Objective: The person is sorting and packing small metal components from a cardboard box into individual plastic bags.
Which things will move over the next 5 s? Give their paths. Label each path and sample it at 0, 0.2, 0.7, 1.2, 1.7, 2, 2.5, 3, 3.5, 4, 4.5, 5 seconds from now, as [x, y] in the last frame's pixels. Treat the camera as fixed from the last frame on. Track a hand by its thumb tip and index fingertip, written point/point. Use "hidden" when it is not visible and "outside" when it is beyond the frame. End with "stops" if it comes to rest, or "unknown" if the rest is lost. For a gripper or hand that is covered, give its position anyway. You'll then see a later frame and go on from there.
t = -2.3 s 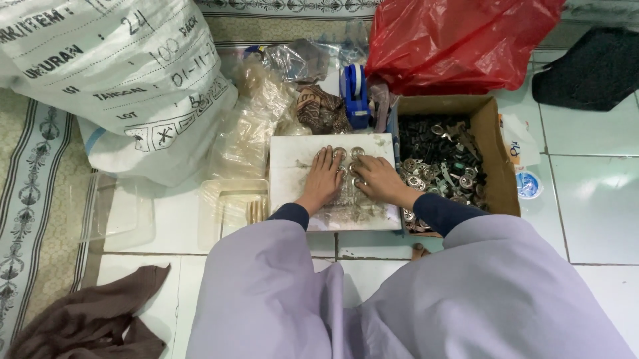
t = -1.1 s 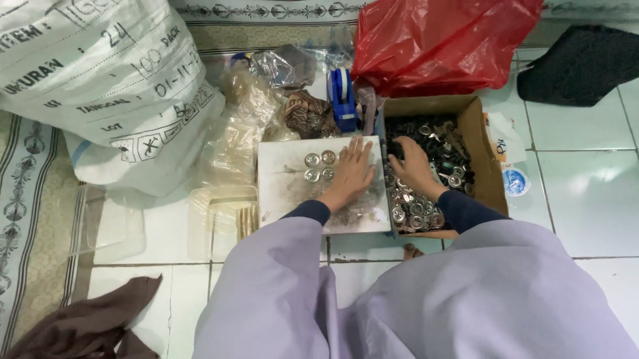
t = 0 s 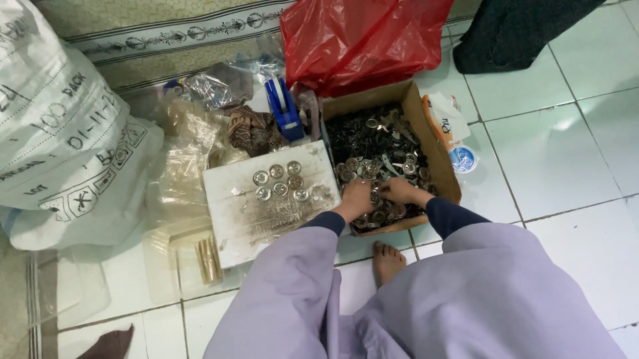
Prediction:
round silver metal disc: hidden [376, 178] [376, 169] [361, 158] [291, 182] [286, 202] [284, 198] stops
left hand: [368, 203]/[366, 188] [376, 184]/[370, 177] [374, 169]/[370, 162] [358, 161]/[358, 157] [283, 193]/[286, 187] [283, 216]/[287, 205] [286, 203]/[281, 190] [287, 201]/[282, 186] [297, 188]/[293, 168] [373, 175]/[375, 157] [363, 204]/[369, 175] [362, 188]/[363, 180]
right hand: [380, 194]/[378, 190] [381, 181]/[383, 179] [380, 168]/[379, 167] [363, 161]/[363, 154] [303, 189]/[296, 180] [294, 192]/[289, 186] [299, 194]/[293, 184] [309, 193]/[305, 182] [305, 177]/[300, 164] [380, 165]/[385, 145] [380, 198]/[374, 174] [384, 185]/[381, 172]

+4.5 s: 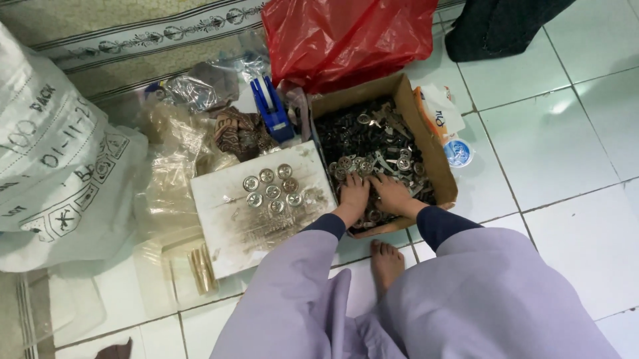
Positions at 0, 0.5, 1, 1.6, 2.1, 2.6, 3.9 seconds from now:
round silver metal disc: hidden hidden [370, 169] [361, 163] [355, 160] [321, 170] [257, 215]
left hand: [360, 207]/[365, 177] [358, 191]/[359, 183] [371, 178]/[363, 165] [368, 168]/[361, 161] [361, 177]/[352, 161] [320, 175]/[320, 170] [263, 214]/[259, 188]
right hand: [377, 202]/[370, 177] [381, 189]/[377, 175] [381, 170]/[377, 167] [366, 163]/[367, 162] [360, 152]/[362, 151] [327, 172]/[328, 165] [275, 213]/[266, 187]

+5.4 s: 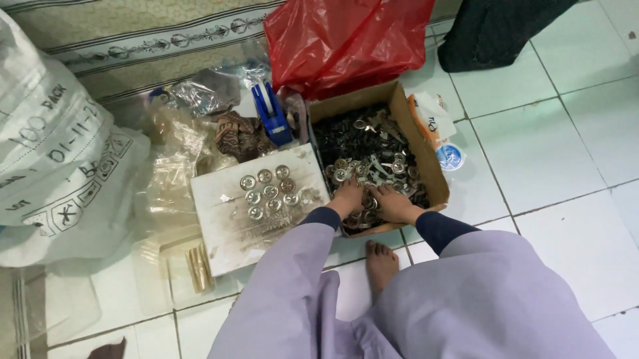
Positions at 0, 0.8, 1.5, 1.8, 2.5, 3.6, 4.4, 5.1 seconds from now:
clear plastic bag: hidden hidden hidden hidden hidden [174, 196] [169, 182] [240, 194]
round bronze-tinted metal disc: hidden [369, 186] [356, 168] [315, 160] [239, 211] hidden [233, 216] [233, 216]
left hand: [363, 208]/[361, 187] [364, 188]/[362, 190] [362, 174]/[359, 165] [317, 167]/[312, 156] [234, 211]/[233, 199] [179, 216]/[170, 204] [157, 176]/[162, 174] [191, 170]/[200, 170]
right hand: [379, 213]/[370, 187] [385, 185]/[380, 182] [367, 170]/[364, 169] [323, 161]/[327, 148] [265, 222]/[255, 203] [191, 215]/[182, 207] [174, 187]/[172, 152] [240, 184]/[248, 169]

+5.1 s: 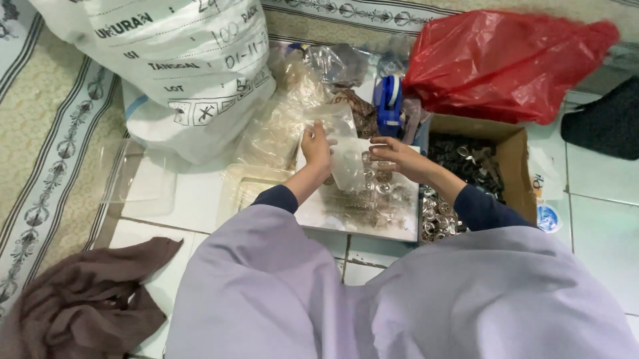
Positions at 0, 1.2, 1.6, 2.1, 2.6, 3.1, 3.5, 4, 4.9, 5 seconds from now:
clear plastic bag: [345, 162] [355, 163] [366, 177] [333, 161] [324, 167] [334, 176] [350, 174] [350, 179] [356, 160] [360, 164]
round bronze-tinted metal disc: [329, 179] [329, 179] [329, 179] [329, 179] [330, 175] [365, 136] [373, 146] [377, 138] [368, 140] [367, 146]
left hand: [318, 121]/[321, 125] [319, 143]/[296, 126] [384, 166]/[373, 152] [330, 137]/[322, 134] [341, 142]/[335, 137] [348, 151]/[339, 147] [366, 155]/[361, 154] [352, 152]/[350, 149] [348, 134]/[356, 104] [353, 130]/[363, 105]
right hand: [371, 150]/[371, 142] [375, 152]/[383, 157] [370, 152]/[378, 158] [359, 146]/[356, 150] [332, 182]/[332, 169] [362, 135]/[367, 138] [368, 147]/[375, 149] [374, 136]/[377, 142] [365, 144]/[370, 138] [365, 149]/[367, 143]

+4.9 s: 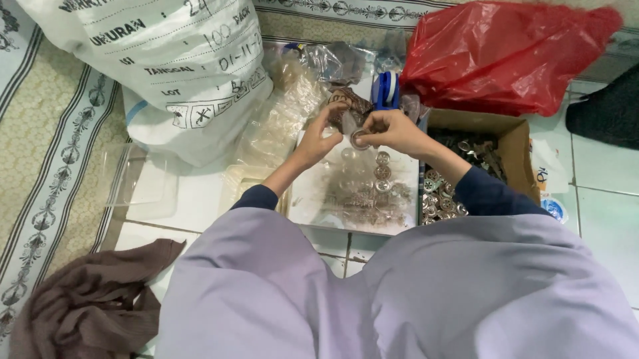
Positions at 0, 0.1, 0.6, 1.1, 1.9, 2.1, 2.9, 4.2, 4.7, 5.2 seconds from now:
clear plastic bag: [349, 160] [352, 163] [339, 154] [345, 159] [327, 178] [328, 176] [331, 178] [328, 183] stops
round bronze-tinted metal disc: [359, 140] [358, 145] [365, 132] [342, 167] [315, 210] [316, 209] [315, 208] hidden hidden hidden
round silver metal disc: [346, 186] [346, 186] [346, 186] [348, 187] [351, 189] [354, 177] [353, 138] hidden [310, 205] [310, 206]
round silver metal disc: [348, 170] [348, 170] [348, 170] [348, 170] [348, 170] [348, 170] [348, 170] hidden [359, 171] [368, 140]
left hand: [340, 134]/[347, 104] [344, 129]/[354, 104] [343, 116]/[342, 118] [338, 123]/[337, 128] [333, 134]/[332, 135] [334, 133]/[331, 132] [344, 141]/[341, 136] [328, 173]/[336, 165] [346, 158]/[343, 151] [348, 161]/[344, 150]
right hand: [356, 143]/[361, 137] [356, 148]/[358, 142] [359, 130]/[361, 122] [362, 114]/[361, 107] [346, 194]/[351, 184] [349, 188]/[353, 181] [348, 138]/[349, 133] [362, 191]/[351, 169] [357, 171]/[359, 163] [367, 137]/[368, 133]

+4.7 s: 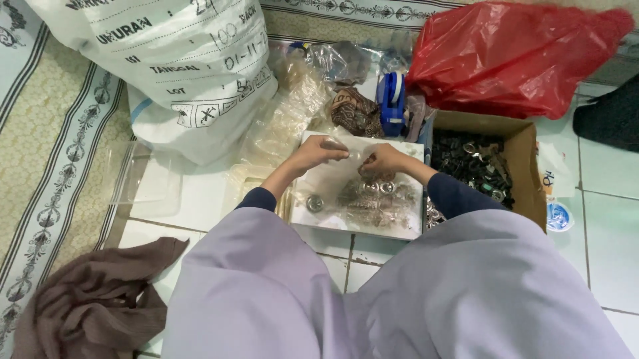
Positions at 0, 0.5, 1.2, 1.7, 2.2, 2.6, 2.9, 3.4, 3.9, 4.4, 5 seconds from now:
clear plastic bag: [329, 179] [332, 180] [331, 181] [333, 181] [331, 181] [333, 175] [334, 165] [327, 176] [328, 181] [331, 182] [334, 173]
round silver metal disc: [363, 170] [374, 139] [363, 134] [366, 131] [355, 154] hidden hidden hidden hidden hidden hidden
round silver metal disc: [354, 155] [354, 155] [354, 155] [354, 155] [354, 155] [354, 155] [358, 146] [365, 131] [372, 115] [364, 123] [359, 145]
left hand: [350, 157]/[347, 149] [352, 160]/[349, 148] [351, 160]/[350, 148] [352, 163]/[355, 150] [355, 155]/[356, 147] [330, 143]/[334, 144] [328, 159]/[340, 152] [351, 144]/[346, 138] [349, 147]/[343, 137] [348, 149]/[344, 139] [345, 135]/[344, 131]
right hand: [362, 169]/[363, 162] [372, 136]/[374, 132] [364, 130]/[365, 126] [367, 128]/[369, 124] [353, 138]/[353, 139] [366, 139]/[362, 133] [362, 173]/[360, 157] [357, 166]/[362, 160] [378, 111]/[371, 110] [374, 118]/[367, 115] [358, 133]/[354, 131]

